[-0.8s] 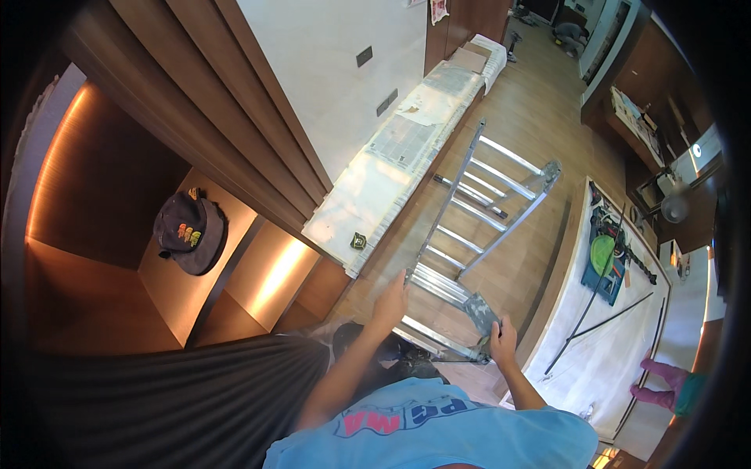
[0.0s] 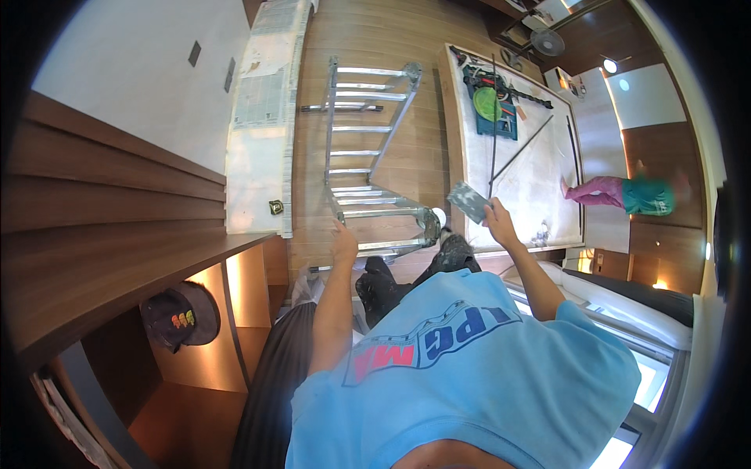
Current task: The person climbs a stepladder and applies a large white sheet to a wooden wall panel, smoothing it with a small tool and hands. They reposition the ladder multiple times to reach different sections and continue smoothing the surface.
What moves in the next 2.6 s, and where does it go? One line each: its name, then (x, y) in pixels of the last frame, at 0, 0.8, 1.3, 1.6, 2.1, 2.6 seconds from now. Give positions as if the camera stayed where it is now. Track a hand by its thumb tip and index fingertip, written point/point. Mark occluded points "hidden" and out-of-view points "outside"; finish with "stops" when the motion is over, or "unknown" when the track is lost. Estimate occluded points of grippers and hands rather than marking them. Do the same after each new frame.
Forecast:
gray rectangular scraper: (468, 202) (498, 199) (460, 162) (429, 138) (353, 199) (162, 461)
left hand: (348, 236)/(333, 219) (350, 225)/(329, 214) (349, 222)/(327, 214) (348, 227)/(327, 220) (303, 197)/(333, 165) outside/(81, 445)
right hand: (485, 206)/(486, 209) (511, 202)/(512, 203) (474, 160)/(474, 163) (438, 134)/(440, 137) (356, 166)/(341, 174) (287, 122)/(283, 123)

